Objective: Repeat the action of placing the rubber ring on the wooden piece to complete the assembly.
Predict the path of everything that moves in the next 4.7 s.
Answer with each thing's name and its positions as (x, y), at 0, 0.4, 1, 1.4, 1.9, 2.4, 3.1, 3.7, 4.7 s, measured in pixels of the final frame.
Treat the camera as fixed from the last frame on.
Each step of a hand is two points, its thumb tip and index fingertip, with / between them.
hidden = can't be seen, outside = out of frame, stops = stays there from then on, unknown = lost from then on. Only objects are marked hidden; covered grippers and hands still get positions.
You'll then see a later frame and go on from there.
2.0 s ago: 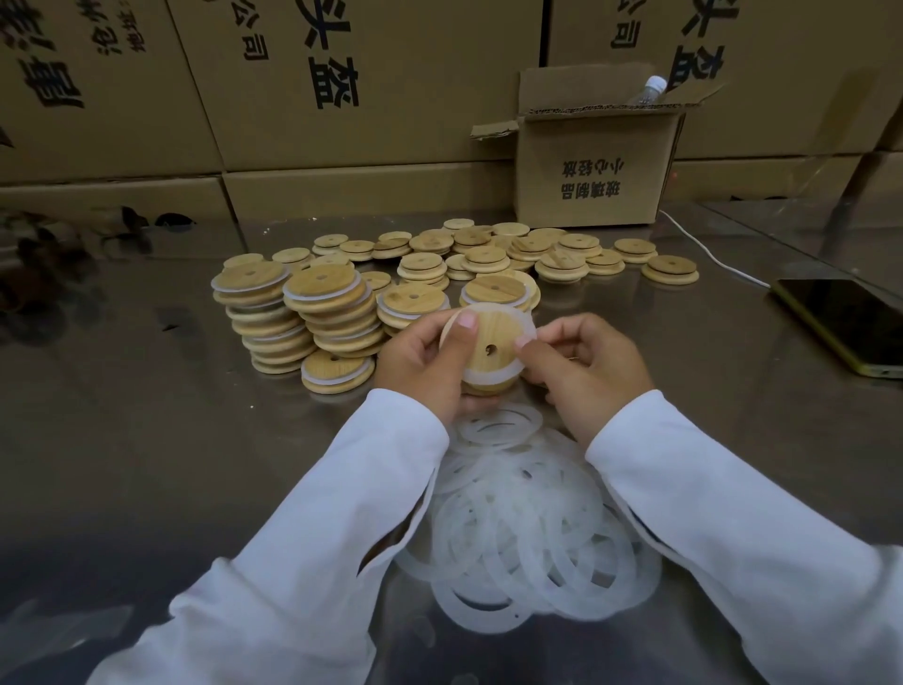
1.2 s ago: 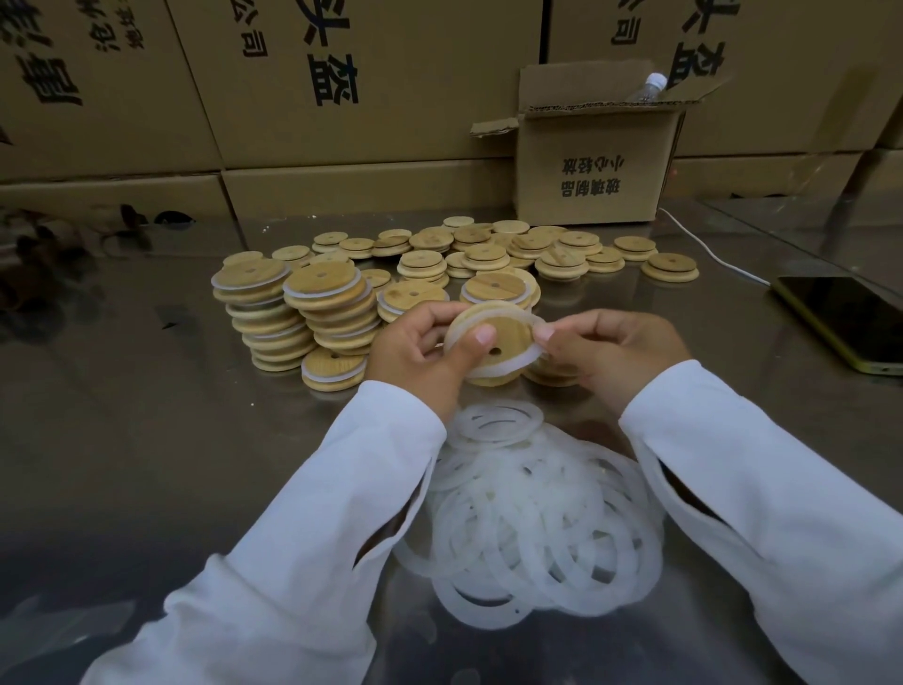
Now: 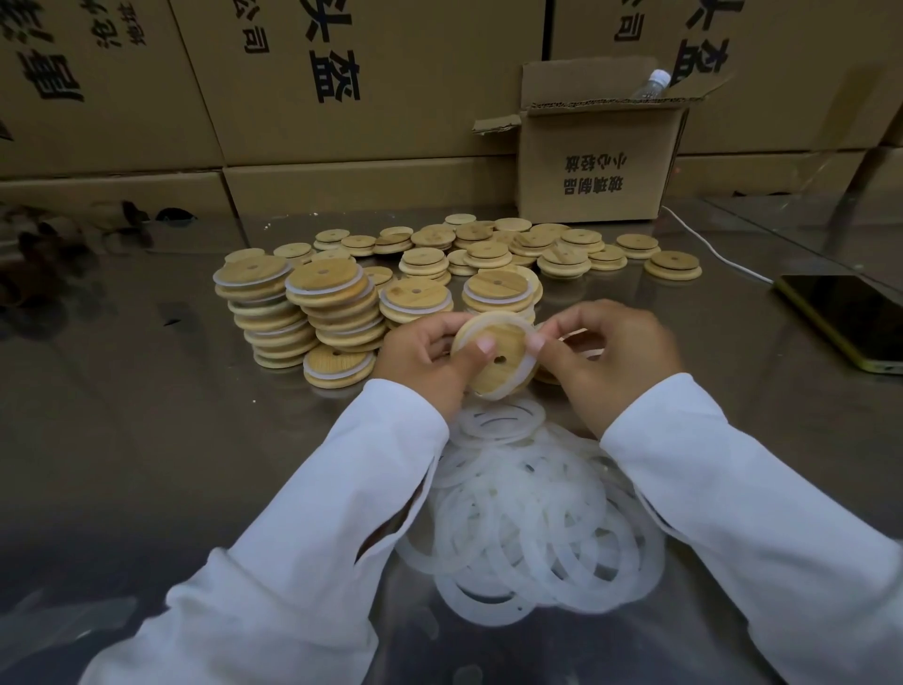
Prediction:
round wooden lid with hole: (495, 356) (489, 343) (497, 340) (498, 343) (493, 335) (495, 333) (498, 364) (497, 352) (495, 345)
translucent white rubber ring: (497, 354) (493, 343) (499, 340) (499, 342) (497, 334) (495, 335) (498, 363) (497, 352) (498, 343)
left hand: (492, 335)/(496, 316) (483, 325)/(491, 302) (490, 325)/(488, 315) (486, 330)/(486, 307) (476, 327)/(480, 301) (485, 326)/(476, 304) (495, 332)/(504, 324) (489, 323)/(498, 317) (487, 316)/(493, 310)
right hand: (523, 330)/(532, 344) (529, 317)/(534, 335) (522, 322)/(538, 328) (528, 323)/(539, 342) (537, 315)/(540, 341) (526, 324)/(533, 334) (523, 328)/(527, 340) (521, 323)/(529, 322) (532, 320)/(533, 330)

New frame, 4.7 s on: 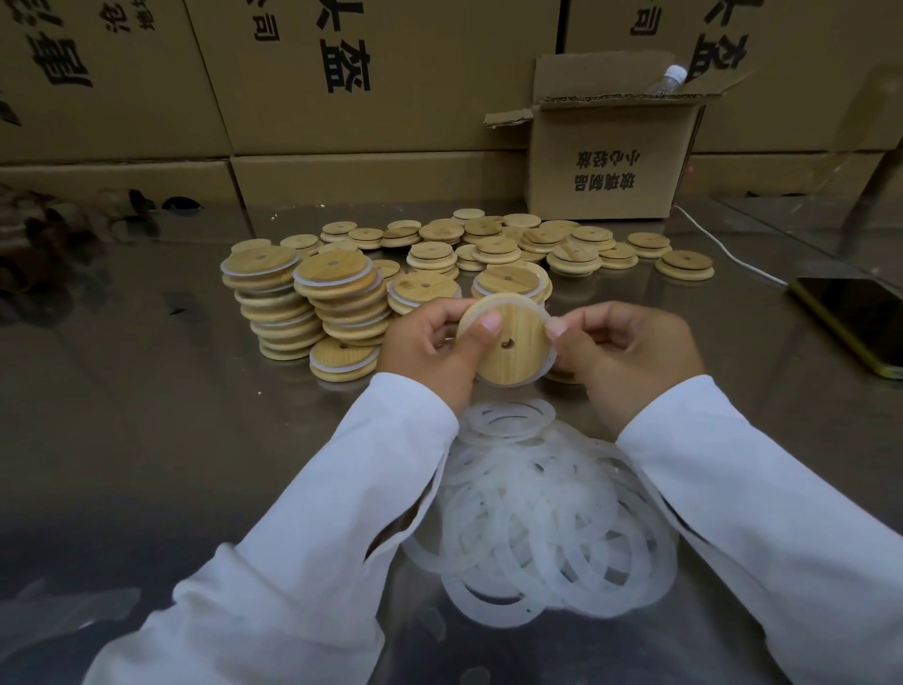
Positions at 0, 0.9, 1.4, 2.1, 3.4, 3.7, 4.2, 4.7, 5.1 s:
round wooden lid with hole: (506, 342) (510, 346) (533, 371) (579, 321) (579, 309) stops
translucent white rubber ring: (509, 340) (511, 345) (533, 372) (578, 326) (583, 316) stops
round wooden lid with hole: (576, 251) (576, 251) (576, 251) (576, 251) (573, 231) (501, 324) (470, 315) (473, 314) (454, 310)
translucent white rubber ring: hidden hidden hidden hidden hidden hidden (503, 418) (507, 420) (528, 376)
left hand: (499, 312)/(505, 306) (494, 318)/(505, 316) (508, 335)/(522, 330) (483, 313)/(487, 308) (489, 289)/(501, 299) (489, 303)/(494, 294) (455, 293)/(460, 280) (456, 290)/(459, 276) (439, 288)/(437, 276)
right hand: (544, 318)/(545, 327) (548, 307)/(555, 304) (551, 307)/(537, 331) (599, 302)/(607, 314) (579, 233)/(602, 245) (506, 321)/(537, 324) (509, 381)/(508, 385) (505, 400)/(513, 408) (516, 361)/(520, 360)

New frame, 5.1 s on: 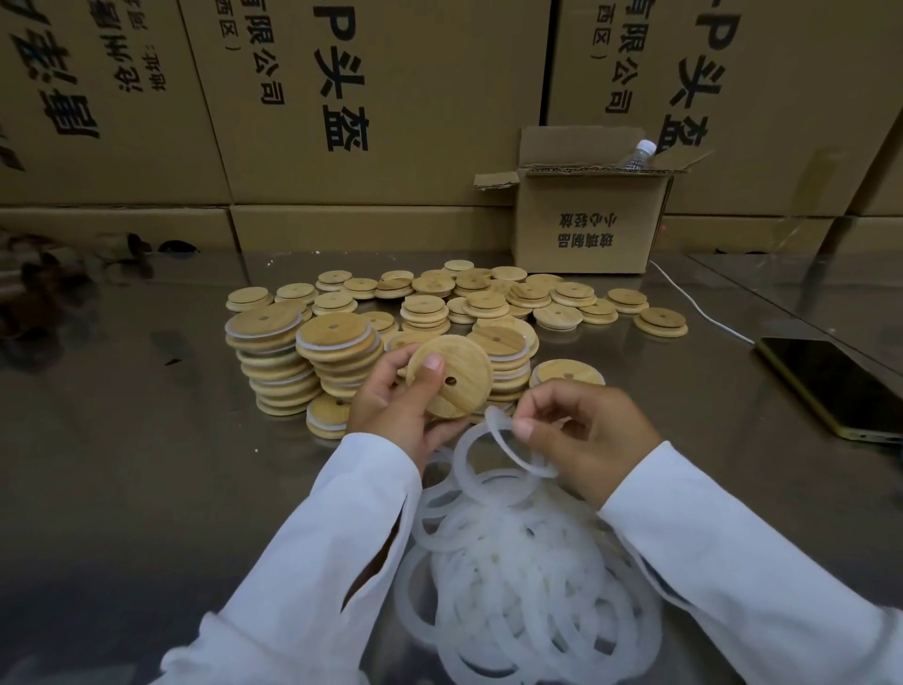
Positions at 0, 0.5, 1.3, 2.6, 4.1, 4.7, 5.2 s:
round wooden lid with hole: (450, 377) (455, 376) (465, 381) (514, 419) (502, 386) (513, 418) (510, 390)
translucent white rubber ring: (519, 442) (521, 471) (512, 423) (518, 412) (501, 382) (514, 416) (511, 390)
left hand: (435, 354)/(433, 343) (441, 353)/(440, 341) (453, 358)/(456, 348) (496, 384)/(519, 373) (481, 367)/(491, 351) (502, 394)/(512, 387) (497, 380)/(499, 377)
right hand: (507, 425)/(512, 428) (495, 464)/(484, 429) (522, 413)/(531, 405) (545, 372)/(547, 383) (531, 379)/(541, 391) (536, 379)/(540, 388) (540, 372)/(549, 375)

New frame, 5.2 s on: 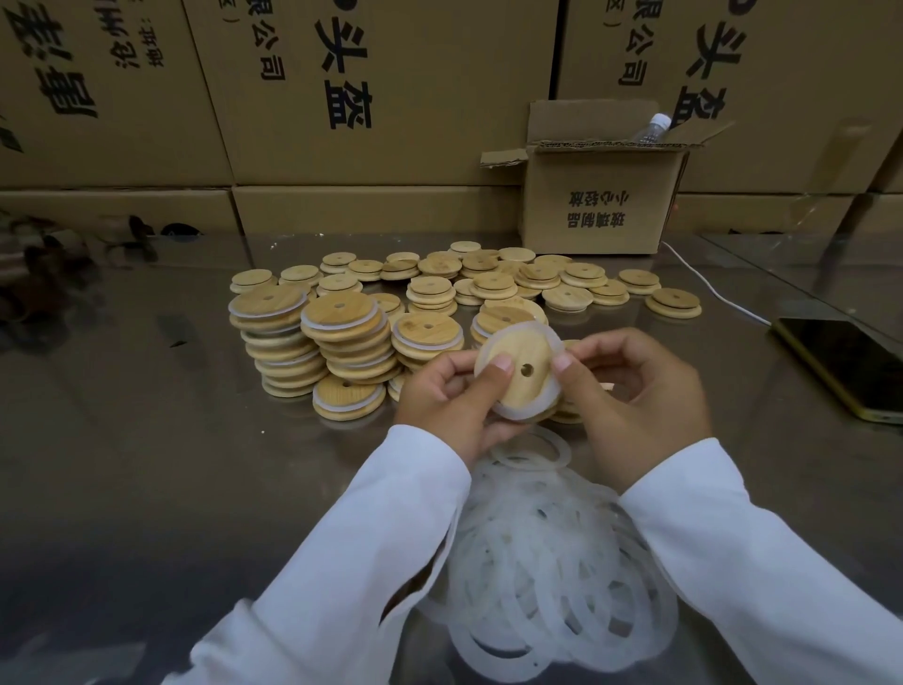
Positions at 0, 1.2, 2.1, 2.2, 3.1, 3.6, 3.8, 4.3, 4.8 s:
round wooden lid with hole: (521, 370) (510, 391) (525, 409) (521, 404) (503, 409) (507, 393) (499, 388) (500, 373) (524, 365)
translucent white rubber ring: (522, 370) (513, 391) (528, 408) (524, 403) (506, 410) (511, 393) (503, 390) (500, 372) (524, 364)
left hand: (508, 359)/(510, 357) (497, 354)/(507, 345) (521, 375)/(535, 380) (517, 372)/(531, 373) (508, 354)/(522, 381) (506, 336)/(516, 355) (494, 333)/(509, 345) (508, 331)/(500, 334) (520, 367)/(511, 329)
right hand: (553, 351)/(563, 354) (536, 367)/(546, 375) (570, 353)/(571, 375) (567, 355)/(567, 375) (537, 369)/(533, 388) (552, 360)/(544, 377) (545, 363)/(544, 383) (529, 363)/(540, 352) (557, 342)/(566, 331)

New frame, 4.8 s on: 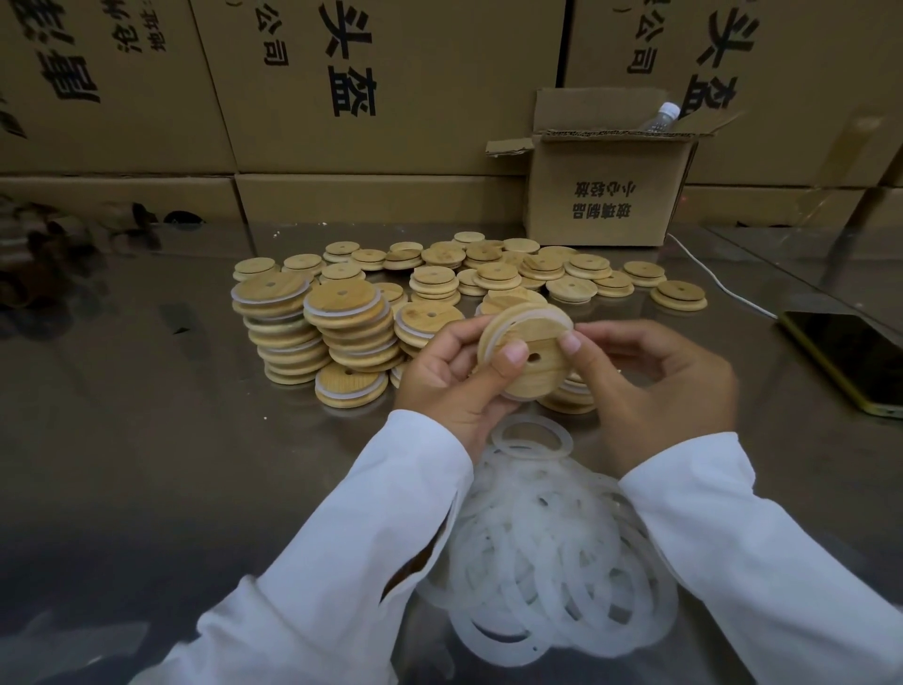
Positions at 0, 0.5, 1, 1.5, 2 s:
round wooden lid with hole: (528, 353) (520, 357) (519, 359) (518, 365) (595, 333)
translucent white rubber ring: (528, 352) (520, 356) (519, 357) (518, 365) (595, 337)
left hand: (524, 355)/(515, 317) (510, 348)/(507, 318) (504, 344)/(508, 317) (507, 347)/(506, 327) (503, 337)/(500, 326)
right hand: (561, 330)/(570, 319) (570, 350)/(552, 354) (557, 342)/(560, 342) (542, 354)/(546, 342) (620, 321)/(626, 343)

